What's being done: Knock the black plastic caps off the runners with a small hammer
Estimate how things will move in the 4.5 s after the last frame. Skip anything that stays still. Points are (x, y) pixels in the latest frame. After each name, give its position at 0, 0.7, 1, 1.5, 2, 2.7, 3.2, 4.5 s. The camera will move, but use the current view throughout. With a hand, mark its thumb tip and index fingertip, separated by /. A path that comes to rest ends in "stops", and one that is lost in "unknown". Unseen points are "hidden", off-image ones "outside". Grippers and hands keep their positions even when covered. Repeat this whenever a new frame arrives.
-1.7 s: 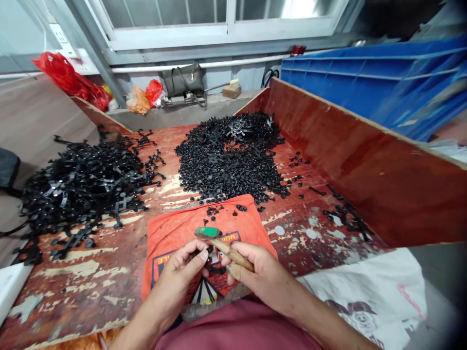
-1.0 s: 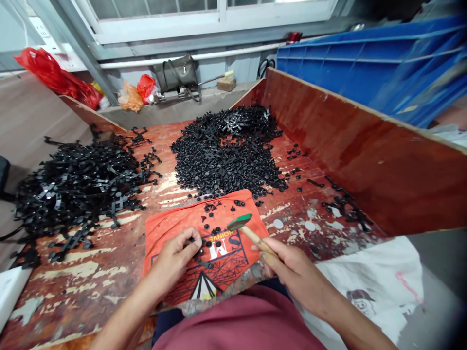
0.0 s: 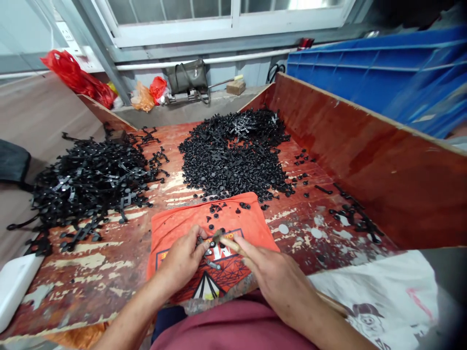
small hammer with green head and wooden handle: (255, 261) (267, 257) (271, 258) (270, 256) (248, 249) (263, 260) (263, 261) (268, 268)
black plastic runner: (208, 256) (214, 261) (218, 261) (219, 259) (212, 260) (212, 247) stops
left hand: (207, 241)/(207, 242) (214, 244)/(217, 246) (220, 245)/(221, 246) (218, 244)/(221, 234) (217, 257)/(209, 248) (217, 243)/(209, 249) (220, 241)/(213, 245) (220, 240)/(217, 246)
right hand: (250, 259)/(233, 236) (262, 255)/(246, 232) (266, 256)/(251, 233) (267, 256)/(252, 237) (243, 252)/(236, 252) (261, 260)/(255, 260) (263, 263)/(254, 260) (262, 262)/(247, 238)

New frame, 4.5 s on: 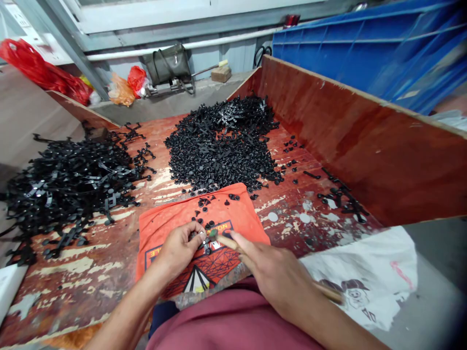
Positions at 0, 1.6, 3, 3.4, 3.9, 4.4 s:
small hammer with green head and wooden handle: (254, 258) (250, 250) (237, 235) (235, 214) (232, 214) (210, 237)
black plastic runner: (202, 240) (183, 244) (190, 239) (185, 250) (175, 253) (146, 259)
left hand: (207, 234)/(205, 240) (188, 223)/(182, 238) (194, 219)/(193, 232) (170, 220)/(172, 213) (176, 238)/(175, 249) (140, 252)/(139, 238)
right hand: (248, 252)/(234, 230) (247, 246)/(229, 226) (228, 229)/(214, 209) (231, 217)/(223, 215) (225, 215)/(224, 219) (210, 235)/(208, 240)

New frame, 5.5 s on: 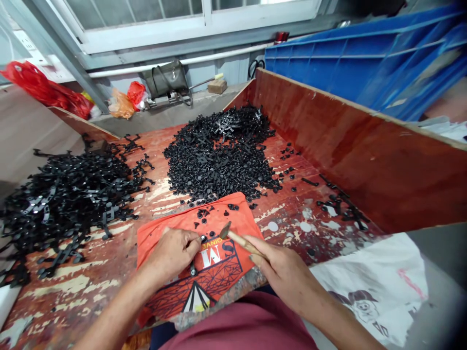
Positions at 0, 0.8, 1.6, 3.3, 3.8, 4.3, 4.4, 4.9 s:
small hammer with green head and wooden handle: (258, 254) (246, 257) (252, 237) (325, 247) (333, 221) (235, 233) (228, 230) (190, 252)
black plastic runner: (192, 264) (193, 269) (192, 270) hidden (172, 272) (167, 278) (160, 281) (161, 288)
right hand: (256, 253)/(238, 235) (239, 253)/(223, 231) (251, 238)/(236, 216) (314, 244)/(307, 241) (329, 221)/(322, 215) (230, 228)/(229, 231) (219, 228)/(216, 231) (181, 258)/(180, 264)

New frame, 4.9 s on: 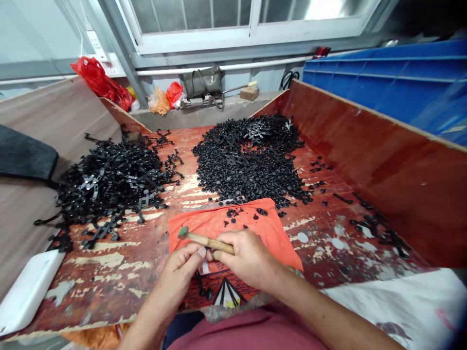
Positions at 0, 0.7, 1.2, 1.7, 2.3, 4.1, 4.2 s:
small hammer with green head and wooden handle: (225, 248) (236, 235) (258, 255) (259, 255) (252, 259) (265, 258) (266, 258)
black plastic runner: (201, 277) (193, 273) (207, 266) (207, 265) (204, 266) hidden hidden
left hand: (206, 248)/(209, 263) (196, 249)/(196, 266) (209, 243)/(205, 260) (209, 245)/(200, 263) (206, 244)/(201, 262) unknown
right hand: (216, 253)/(214, 258) (231, 239)/(227, 240) (256, 252)/(239, 239) (257, 253)/(239, 238) (244, 258)/(229, 237) (273, 265)/(253, 255) (274, 265)/(259, 263)

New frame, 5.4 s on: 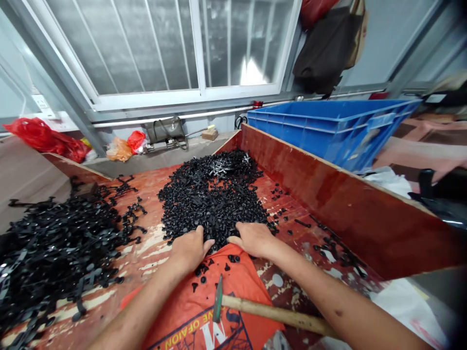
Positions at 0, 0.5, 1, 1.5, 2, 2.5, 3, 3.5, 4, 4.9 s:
handful of black plastic caps: (217, 240) (208, 219) (177, 308) (159, 319) (178, 320) (186, 309) (183, 314) (158, 316) (163, 325) (164, 329)
left hand: (210, 240)/(204, 238) (209, 216)/(211, 216) (169, 305)/(176, 283) (126, 310)/(141, 294) (154, 331)/(159, 333) (160, 329)/(162, 325) (135, 330)/(142, 330) (145, 319)/(148, 325) outside (153, 302)/(158, 305)
right hand: (233, 237)/(233, 229) (202, 226)/(202, 216) (193, 294)/(177, 297) outside/(154, 338) outside/(172, 324) (195, 341)/(193, 299) (197, 340)/(194, 333) (163, 326)/(167, 334) (171, 331)/(168, 336) (163, 301)/(170, 301)

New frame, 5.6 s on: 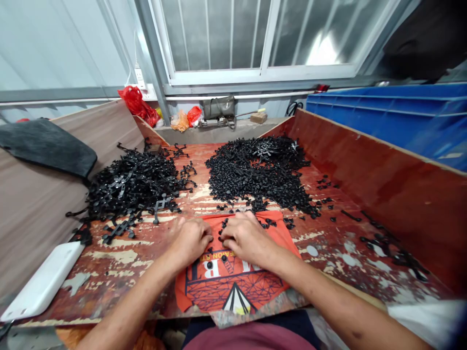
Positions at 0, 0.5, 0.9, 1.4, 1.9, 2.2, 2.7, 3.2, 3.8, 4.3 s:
handful of black plastic caps: (219, 243) (223, 237) (215, 243) (217, 246) (228, 231) (228, 231) (222, 243) (222, 238) (232, 239) (232, 239)
left hand: (209, 236)/(208, 242) (202, 228)/(206, 229) (205, 231)/(211, 231) (205, 224)/(207, 229) (209, 250)/(206, 254) (207, 248)/(205, 258) (215, 223)/(220, 226) (218, 225)/(220, 229) (216, 220)/(218, 223) (206, 225)/(207, 229)
right hand: (224, 235)/(224, 238) (231, 248)/(233, 254) (217, 236)/(218, 238) (218, 230)/(220, 224) (224, 259)/(225, 267) (225, 247)/(226, 253) (221, 230)/(221, 236) (226, 240)/(228, 245) (237, 224)/(235, 230) (227, 233)/(228, 239)

